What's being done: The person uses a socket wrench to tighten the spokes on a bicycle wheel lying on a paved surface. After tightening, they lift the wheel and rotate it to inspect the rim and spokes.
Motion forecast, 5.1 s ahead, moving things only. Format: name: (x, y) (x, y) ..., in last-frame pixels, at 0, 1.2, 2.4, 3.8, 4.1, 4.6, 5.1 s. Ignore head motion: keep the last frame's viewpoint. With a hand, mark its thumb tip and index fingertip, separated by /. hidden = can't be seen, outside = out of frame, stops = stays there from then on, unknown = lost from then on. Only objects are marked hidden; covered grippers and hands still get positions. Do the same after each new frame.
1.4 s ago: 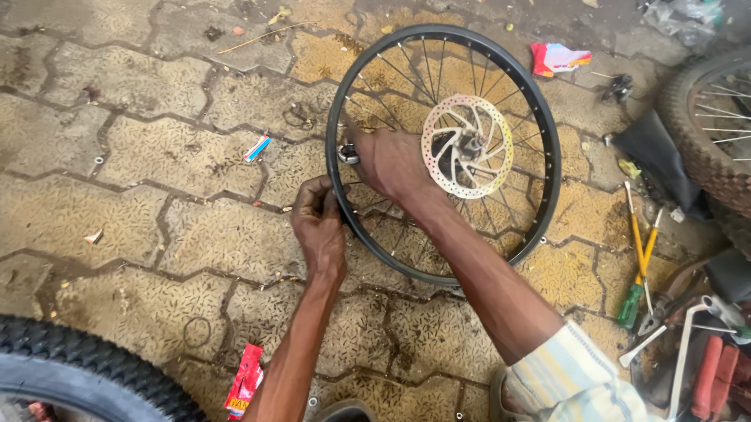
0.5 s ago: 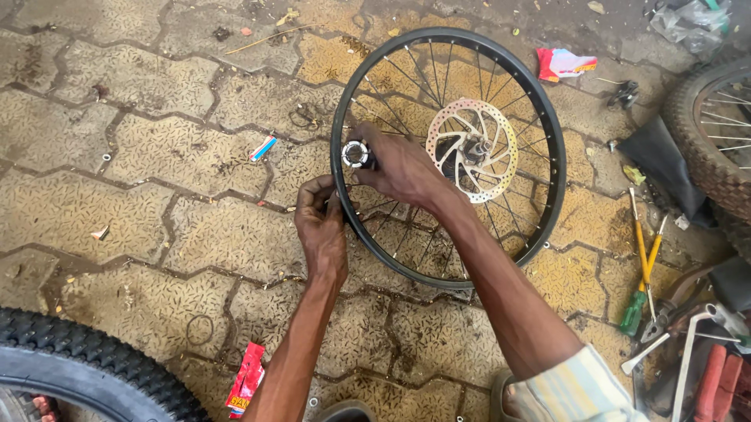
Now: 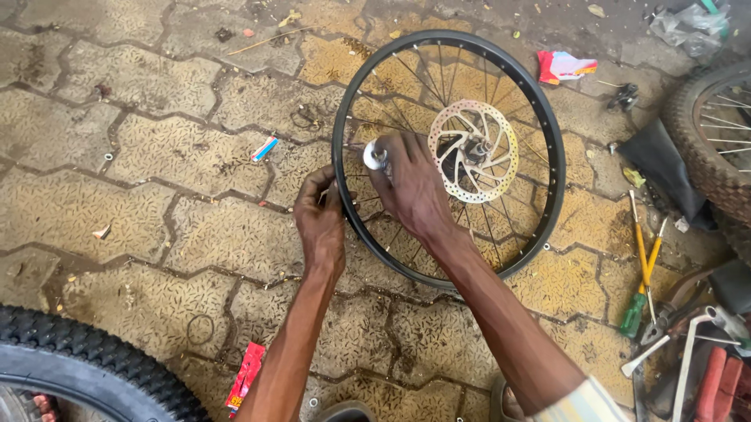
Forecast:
round silver spoke wrench: (374, 156) (355, 167) (355, 159) (355, 168) (356, 165) (355, 165) (357, 175)
left hand: (341, 186)/(340, 175) (342, 197)/(344, 184) (344, 198)/(340, 189) (345, 201)/(344, 193) (346, 199)/(341, 190) (345, 199)/(344, 193) (340, 178)/(339, 170)
right hand: (372, 159)/(378, 149) (357, 178)/(354, 168) (359, 172)/(363, 157) (367, 180)/(363, 168) (353, 177)/(361, 155) (354, 179)/(362, 172) (382, 178)/(359, 166)

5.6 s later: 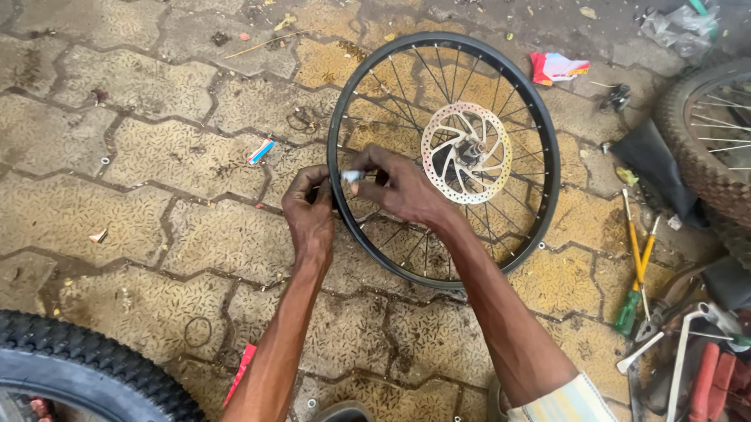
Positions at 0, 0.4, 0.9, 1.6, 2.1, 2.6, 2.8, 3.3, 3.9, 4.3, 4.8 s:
round silver spoke wrench: (352, 176) (352, 168) (351, 166) (351, 166) (352, 165) (349, 166) (349, 166) (364, 153) (361, 191) (355, 186) (355, 186)
left hand: (335, 181)/(336, 174) (347, 220)/(343, 203) (338, 205)/(340, 197) (341, 197)/(340, 191) (342, 200)/(341, 194) (338, 204)/(338, 196) (338, 203)/(339, 197) (331, 199)/(336, 192) (338, 209)/(339, 199) (336, 202)/(339, 197) (337, 198)/(339, 195)
right hand: (353, 189)/(349, 172) (349, 185)/(350, 156) (343, 180)/(347, 167) (362, 182)/(366, 170) (346, 187)/(353, 164) (346, 180)/(352, 161) (347, 181)/(358, 174) (364, 168)/(372, 149) (365, 183)/(362, 181) (352, 192)/(351, 166) (379, 179)/(378, 177)

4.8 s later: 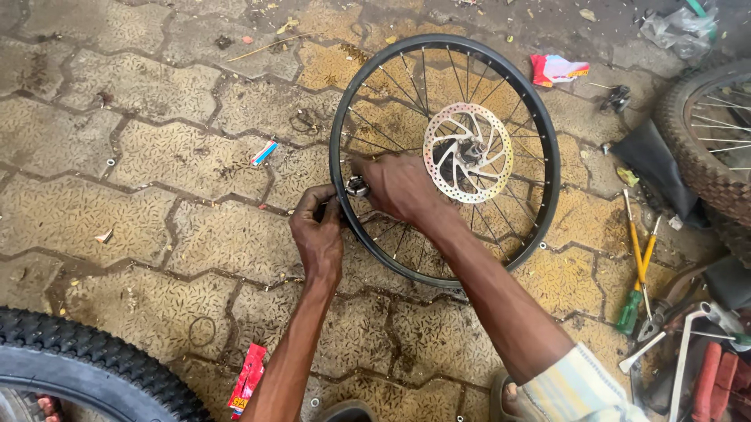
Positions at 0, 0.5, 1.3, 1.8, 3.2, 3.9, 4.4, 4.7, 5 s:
round silver spoke wrench: (357, 186) (356, 189) (358, 187) (358, 187) (349, 167) (353, 161) (353, 166) (356, 162) (352, 166)
left hand: (339, 199)/(342, 195) (338, 200)/(340, 198) (339, 197)/(341, 193) (338, 199)/(342, 194) (340, 197)/(333, 165) stops
right hand: (381, 180)/(380, 178) (373, 184)/(358, 177) (374, 182)/(367, 177) (371, 176)/(371, 177) (362, 174)/(359, 173) (366, 164)/(369, 161) (366, 177)/(370, 169) (358, 173)/(355, 159) (368, 164)/(357, 131)

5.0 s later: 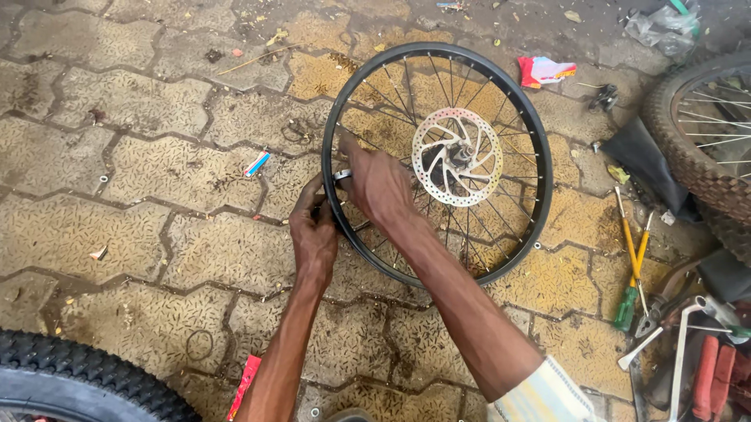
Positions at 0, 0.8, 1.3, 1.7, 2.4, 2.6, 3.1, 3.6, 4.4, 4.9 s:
round silver spoke wrench: (343, 175) (341, 172) (343, 171) (342, 177) (342, 177) (341, 172) (340, 177) (341, 173) (341, 172) (357, 182)
left hand: (326, 211)/(326, 174) (327, 207)/(334, 186) (326, 205)/(330, 183) (325, 204)/(334, 188) (327, 205)/(337, 186) (327, 204)/(335, 188) (327, 204)/(333, 188) (324, 205)/(333, 190) (327, 208)/(334, 187) (319, 193)/(313, 168)
right hand: (359, 172)/(347, 139) (343, 177)/(344, 174) (348, 182)/(348, 173) (350, 186)/(341, 160) (357, 165)/(347, 151) (337, 185)/(325, 160) (360, 171)/(349, 161) (353, 168)/(356, 179) (342, 184)/(350, 175) (359, 192)/(359, 173)

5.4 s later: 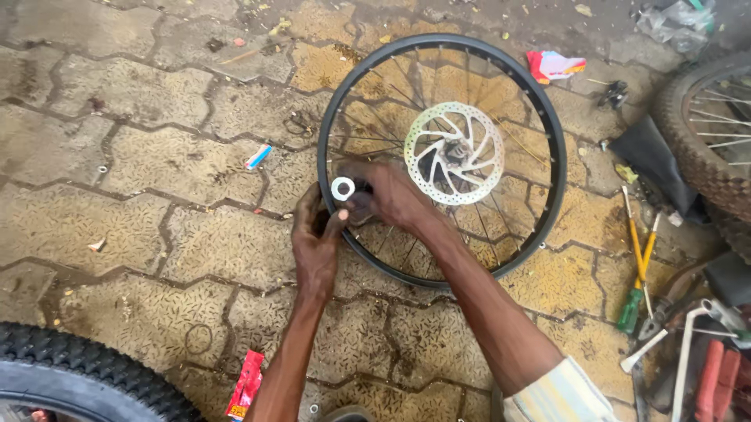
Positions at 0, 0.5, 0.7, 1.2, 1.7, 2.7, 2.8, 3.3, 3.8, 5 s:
right hand: (345, 192)/(332, 177) (352, 197)/(348, 181) (332, 195)/(328, 172) (344, 190)/(343, 171) (353, 200)/(352, 190) (345, 188)/(350, 172) (356, 196)/(356, 189) (335, 199)/(338, 162) (336, 186)/(337, 176) (351, 195)/(351, 187)

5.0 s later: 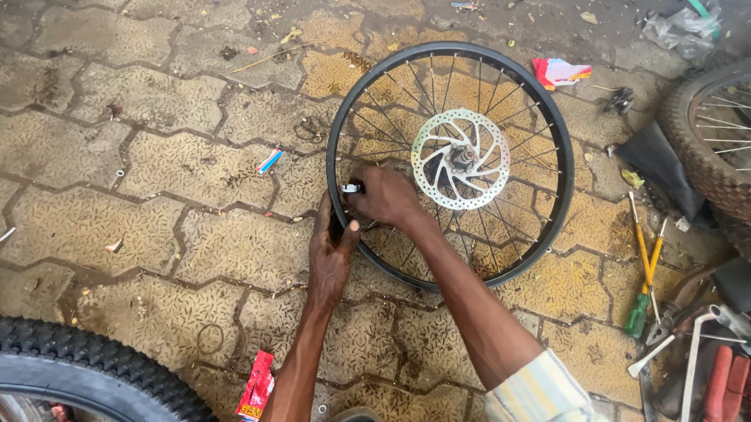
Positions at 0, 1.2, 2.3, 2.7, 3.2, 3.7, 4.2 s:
right hand: (360, 199)/(359, 191) (365, 194)/(365, 181) (357, 190)/(362, 175) (359, 191)/(367, 177) (357, 194)/(369, 181) (350, 203)/(355, 182) (353, 201)/(354, 181)

